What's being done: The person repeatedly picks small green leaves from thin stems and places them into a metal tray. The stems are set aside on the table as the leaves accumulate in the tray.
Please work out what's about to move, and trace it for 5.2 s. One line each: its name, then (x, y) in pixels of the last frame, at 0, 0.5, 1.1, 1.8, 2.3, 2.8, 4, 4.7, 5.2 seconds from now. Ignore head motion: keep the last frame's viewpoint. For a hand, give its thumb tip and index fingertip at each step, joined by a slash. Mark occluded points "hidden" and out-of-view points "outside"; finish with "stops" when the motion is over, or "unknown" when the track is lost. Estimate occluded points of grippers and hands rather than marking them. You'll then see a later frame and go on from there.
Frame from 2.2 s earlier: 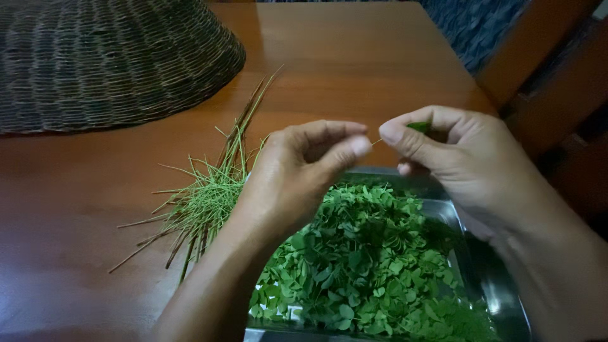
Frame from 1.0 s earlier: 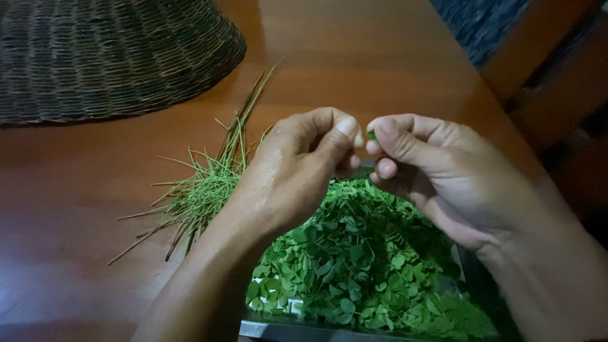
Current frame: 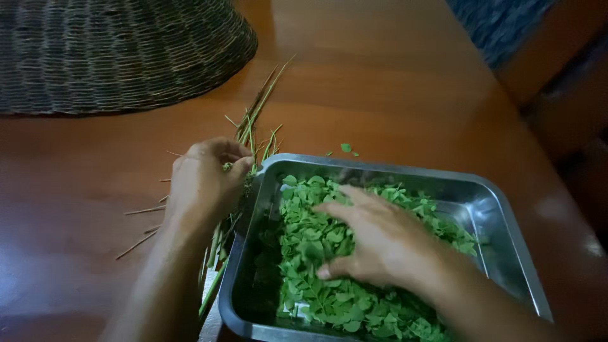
small leafy sprig: hidden hidden (337, 151) (341, 151) (353, 157) (352, 153) (364, 142) (361, 150) (334, 107)
heap of small green leaves: (356, 252) (353, 237) (363, 249) (362, 262) stops
left hand: (248, 161)/(243, 159) (303, 140)/(310, 156) (317, 144)/(324, 144) (324, 152)/(333, 144) (322, 138)/(313, 144) (346, 123)/(341, 131) (349, 133)/(352, 131) (357, 132)/(355, 146) (327, 93)/(331, 117)
right hand: (325, 279)/(321, 209) (358, 214)/(337, 182) (368, 216)/(377, 186) (370, 152)/(356, 172) (366, 168)/(367, 172) (366, 132)/(353, 120) (378, 133)/(368, 130) (373, 143)/(365, 140) (390, 134)/(382, 128)

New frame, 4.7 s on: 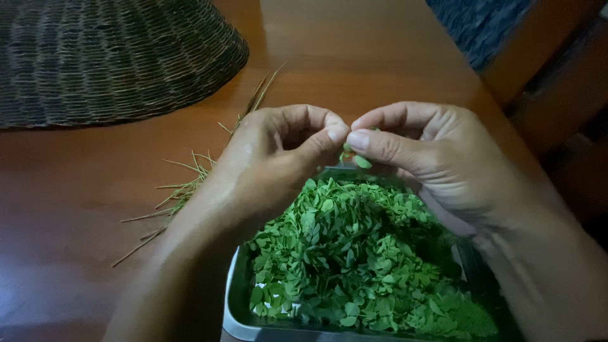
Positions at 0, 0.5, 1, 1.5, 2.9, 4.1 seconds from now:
small leafy sprig: (351, 148) (323, 106) (332, 106) (332, 108) hidden hidden
left hand: (347, 130)/(346, 144) (316, 93)/(321, 116) (324, 98)/(330, 112) (324, 99)/(325, 110) (179, 144)/(177, 156) (289, 171)/(291, 170)
right hand: (362, 140)/(355, 138) (379, 131)/(371, 126) (331, 143)/(325, 143) (337, 137)/(334, 130) (233, 147)/(244, 149) (296, 242)/(282, 198)

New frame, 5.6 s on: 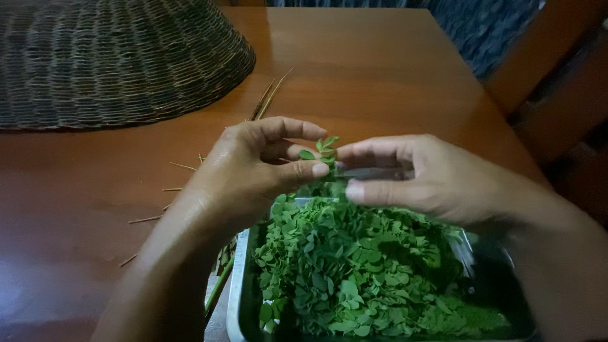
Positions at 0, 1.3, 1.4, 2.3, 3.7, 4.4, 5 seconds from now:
small leafy sprig: (324, 155) (335, 140) (336, 140) (343, 141) (355, 169) (344, 152) (337, 153)
left hand: (320, 169)/(320, 142) (353, 141)/(349, 140) (350, 147)/(345, 140) (338, 132)/(339, 136) (351, 161)/(344, 163) (340, 147)/(336, 152) (335, 148)/(334, 155)
right hand: (355, 192)/(338, 163) (352, 140)/(341, 143) (356, 142)/(347, 144) (361, 114)/(344, 136) (356, 181)/(359, 174) (349, 165)/(352, 166) (346, 163)/(340, 165)

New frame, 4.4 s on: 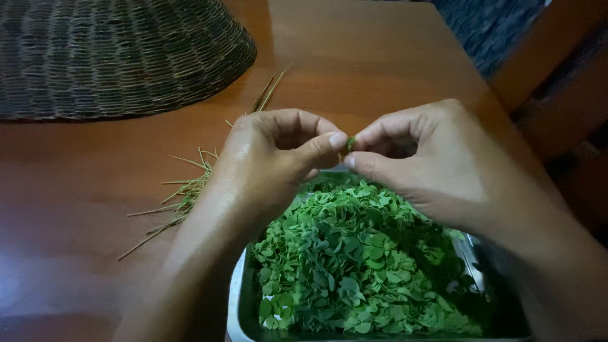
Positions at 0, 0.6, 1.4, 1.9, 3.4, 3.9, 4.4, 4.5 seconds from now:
small leafy sprig: (348, 146) (340, 147) (343, 179) (286, 140) hidden hidden hidden hidden
heap of small green leaves: (361, 260) (361, 260) (361, 260) (361, 260) (375, 241) (381, 227) (398, 248) (401, 250)
left hand: (344, 140)/(339, 145) (339, 141)/(338, 149) (219, 157)/(216, 155) (297, 207)/(299, 211) (365, 281)/(349, 185) (347, 234)/(339, 173) (364, 223)/(368, 174) (362, 211)/(372, 176)
right hand: (352, 159)/(355, 160) (350, 157)/(343, 159) (335, 166)/(335, 178) (295, 125)/(294, 123) (402, 293)/(386, 194) (403, 231)/(395, 209) (400, 221)/(384, 182) (400, 220)/(384, 180)

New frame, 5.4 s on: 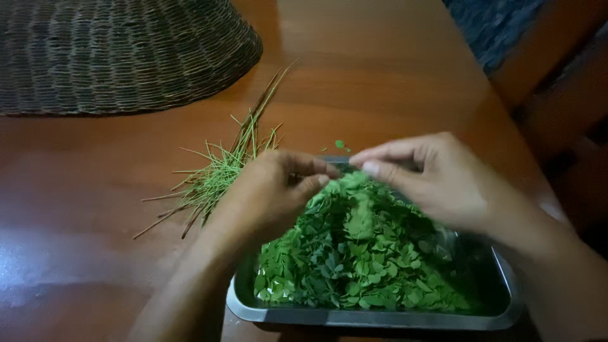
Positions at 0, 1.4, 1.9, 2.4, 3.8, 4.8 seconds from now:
heap of small green leaves: (356, 249) (349, 212) (336, 234) stops
left hand: (329, 180)/(334, 180) (312, 180)/(313, 157) (325, 188)/(318, 154) (311, 205)/(309, 190) (305, 159)/(308, 156) (212, 145)/(208, 149)
right hand: (372, 173)/(363, 168) (360, 187)/(365, 177) (359, 175)/(360, 159) (341, 203)/(344, 185) (347, 163)/(342, 167) (351, 208)/(359, 206)

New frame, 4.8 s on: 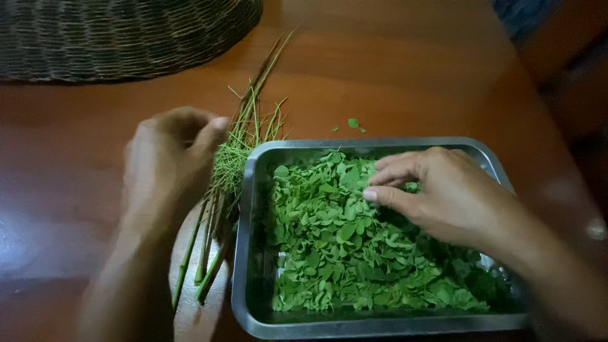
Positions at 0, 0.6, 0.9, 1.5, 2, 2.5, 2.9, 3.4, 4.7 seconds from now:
heap of small green leaves: (366, 237) (366, 237) (363, 238) (383, 233) (374, 232) (370, 231) (370, 223) (374, 230) (370, 241)
left hand: (219, 126)/(213, 130) (271, 142)/(270, 135) (294, 153)/(291, 146) (324, 159)/(324, 160) (359, 311)/(352, 193) (326, 241)/(348, 194) (343, 174)/(339, 154) (342, 167)/(352, 183) (311, 184)/(331, 191)
right hand: (374, 199)/(381, 197) (336, 224)/(337, 171) (356, 232)/(342, 188) (385, 162)/(391, 159) (407, 226)/(399, 174) (397, 256)/(368, 184) (395, 209)/(391, 173) (403, 173)/(400, 158) (356, 174)/(335, 160)

